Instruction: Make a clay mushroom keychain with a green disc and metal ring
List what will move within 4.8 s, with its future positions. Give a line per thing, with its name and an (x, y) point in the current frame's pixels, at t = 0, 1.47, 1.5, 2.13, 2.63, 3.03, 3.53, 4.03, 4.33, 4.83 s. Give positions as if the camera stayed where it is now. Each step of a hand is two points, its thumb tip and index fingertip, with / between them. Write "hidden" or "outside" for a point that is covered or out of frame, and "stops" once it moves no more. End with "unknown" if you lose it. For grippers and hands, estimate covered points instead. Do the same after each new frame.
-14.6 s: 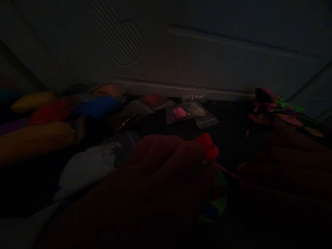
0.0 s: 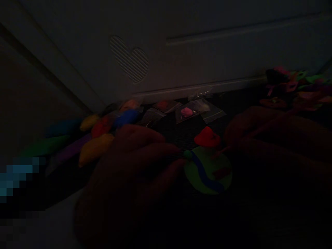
clear bag of dark brown clay: (151, 118) (151, 118) (151, 118) (151, 118) (151, 118) (153, 95) hidden (173, 22) hidden hidden
left hand: (178, 160)/(182, 155) (181, 169)/(198, 153) (182, 169)/(198, 152) unknown

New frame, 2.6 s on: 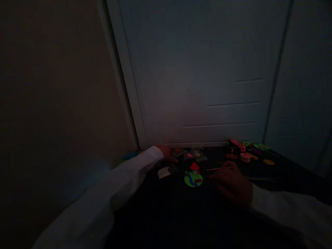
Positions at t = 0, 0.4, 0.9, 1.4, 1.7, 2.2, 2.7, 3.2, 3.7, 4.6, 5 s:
clear bag of dark brown clay: (176, 154) (176, 148) (184, 139) (184, 139) (185, 129) (184, 132) (186, 141) (186, 145) (186, 142) (187, 138) (188, 138)
left hand: (175, 154)/(174, 151) (177, 146)/(178, 144) (186, 137)/(187, 132) (184, 139)/(187, 135) (185, 130)/(183, 129) (189, 135)/(187, 136) (186, 138)/(186, 143) (187, 143)/(185, 146) (188, 138)/(185, 144) (188, 134)/(186, 140) (190, 136)/(187, 142)
right hand: (217, 182)/(210, 181) (215, 172)/(210, 170) (185, 135)/(187, 136) (191, 136)/(191, 136) (188, 133)/(192, 133) (186, 138)/(190, 137) (187, 141)/(190, 141) (189, 145)/(190, 145) (189, 138)/(191, 140) (188, 136)/(188, 137) (189, 133)/(191, 135)

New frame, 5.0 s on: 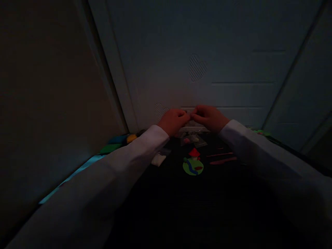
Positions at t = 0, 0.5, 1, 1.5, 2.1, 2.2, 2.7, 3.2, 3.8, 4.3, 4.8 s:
clear bag of dark brown clay: (188, 120) (183, 109) (183, 110) (185, 113) (183, 117) (183, 119) (182, 123) (169, 117) (170, 115) stops
small piece of dark brown clay: hidden hidden hidden hidden hidden hidden hidden (207, 94) (204, 104) (209, 106) hidden
left hand: (191, 117)/(187, 125) (180, 112)/(184, 106) (180, 110)/(183, 109) (182, 111)/(183, 109) (182, 117)/(182, 113) (182, 118)/(182, 114) (183, 122)/(183, 118) (165, 112)/(166, 113) (168, 113)/(169, 112) stops
right hand: (190, 115)/(192, 117) (195, 109)/(200, 105) (194, 108)/(186, 102) (191, 111)/(187, 108) (188, 117)/(186, 116) (188, 118)/(186, 117) (187, 122)/(185, 122) (208, 98)/(202, 94) (208, 102)/(204, 104) (209, 105)/(205, 108) (221, 98)/(225, 102)

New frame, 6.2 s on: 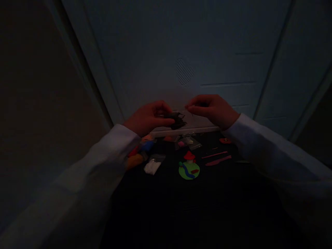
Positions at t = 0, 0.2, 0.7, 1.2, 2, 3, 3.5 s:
clear bag of dark brown clay: (177, 119) (178, 121) (176, 116) (176, 111) (153, 102) (198, 107) (192, 110)
left hand: (175, 123)/(170, 116) (176, 125)/(172, 117) (173, 119)/(167, 110) (171, 115)/(164, 107) (144, 105)/(138, 95) unknown
right hand: (188, 110)/(187, 111) (188, 109)/(192, 112) (188, 109)/(190, 112) (188, 111)/(193, 115) (202, 116)/(197, 112) (205, 103)/(207, 108) (202, 104)/(204, 109)

